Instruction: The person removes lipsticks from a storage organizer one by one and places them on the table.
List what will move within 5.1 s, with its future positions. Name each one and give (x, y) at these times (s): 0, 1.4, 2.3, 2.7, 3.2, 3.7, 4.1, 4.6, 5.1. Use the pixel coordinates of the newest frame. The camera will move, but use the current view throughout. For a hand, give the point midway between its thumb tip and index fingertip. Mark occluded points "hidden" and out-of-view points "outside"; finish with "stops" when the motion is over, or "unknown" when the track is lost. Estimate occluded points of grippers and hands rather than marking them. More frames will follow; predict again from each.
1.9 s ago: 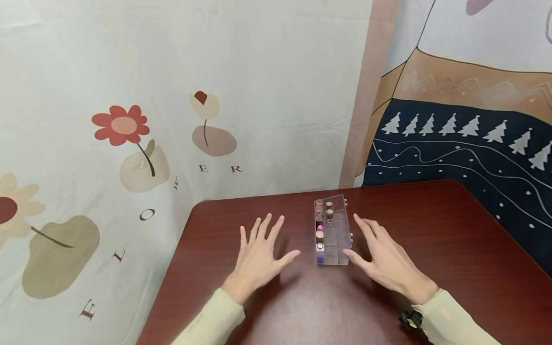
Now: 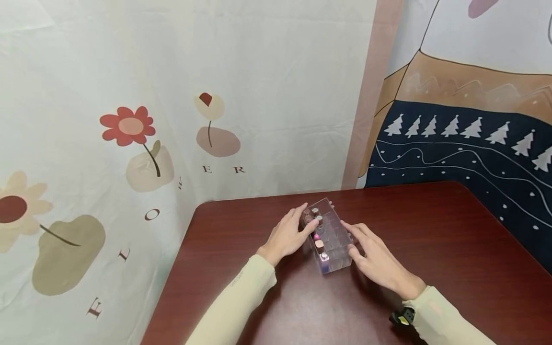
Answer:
clear plastic lipstick organizer: (329, 237) (318, 242) stops
pink and blue gradient lipstick: (324, 263) (335, 266) (340, 258) (343, 257) (343, 255) stops
brown lipstick with rose-gold top: (319, 247) (323, 256) (327, 255) (330, 254) stops
left hand: (305, 212) (284, 228) (284, 231) (284, 236) (283, 240) stops
right hand: (339, 234) (336, 231) (331, 223) (330, 222) (329, 220) (328, 219) (327, 218) (327, 216) (328, 229)

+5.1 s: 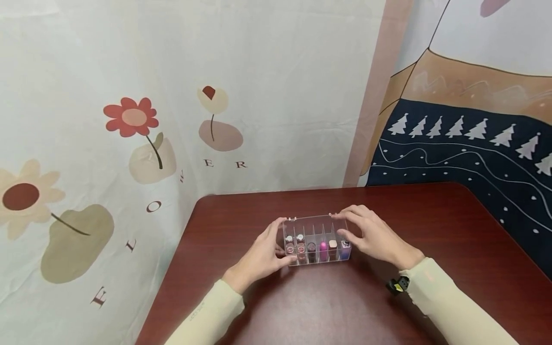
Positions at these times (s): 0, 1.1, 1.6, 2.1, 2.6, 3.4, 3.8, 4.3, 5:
pink and blue gradient lipstick: (345, 250) (345, 250) (345, 250) (345, 250) (344, 249) (346, 247) (345, 245) (345, 243) (344, 239)
right hand: (329, 226) (333, 244) (332, 244) (332, 245) (332, 246) (334, 246) (335, 245) (335, 242) (334, 237)

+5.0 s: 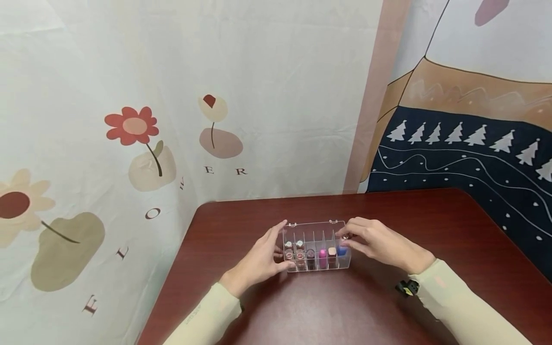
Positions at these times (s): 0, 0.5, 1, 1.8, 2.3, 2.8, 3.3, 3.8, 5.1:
pink and blue gradient lipstick: (343, 245) (342, 239) (346, 231) (357, 225) (361, 227) (362, 230) stops
right hand: (334, 244) (334, 238) (340, 230) (351, 222) (353, 224) (355, 226) stops

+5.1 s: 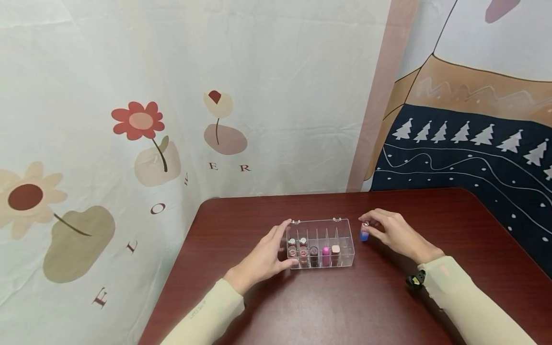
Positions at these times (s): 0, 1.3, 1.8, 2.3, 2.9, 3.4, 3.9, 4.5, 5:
right hand: (355, 226) (349, 226) (336, 236) (325, 249) stops

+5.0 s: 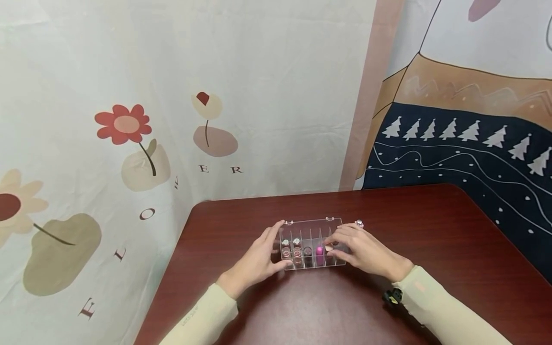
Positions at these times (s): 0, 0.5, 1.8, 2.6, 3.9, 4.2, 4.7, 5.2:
brown lipstick with rose-gold top: (329, 253) (329, 251) (331, 245) (339, 236) (361, 225) (367, 225) (373, 225) (374, 226)
right hand: (320, 251) (320, 250) (325, 242) (334, 234) (355, 223) (361, 222) (368, 220) (367, 222)

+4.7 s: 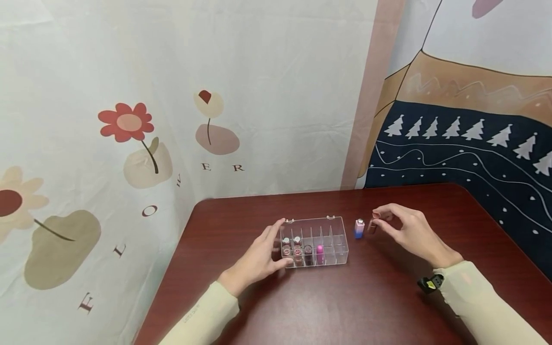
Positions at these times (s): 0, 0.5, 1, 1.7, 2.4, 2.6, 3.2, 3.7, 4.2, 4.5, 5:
right hand: (368, 219) (368, 221) (366, 223) (364, 224) (365, 222) (365, 221) (359, 221) (353, 226) (345, 230) (339, 232) (331, 236)

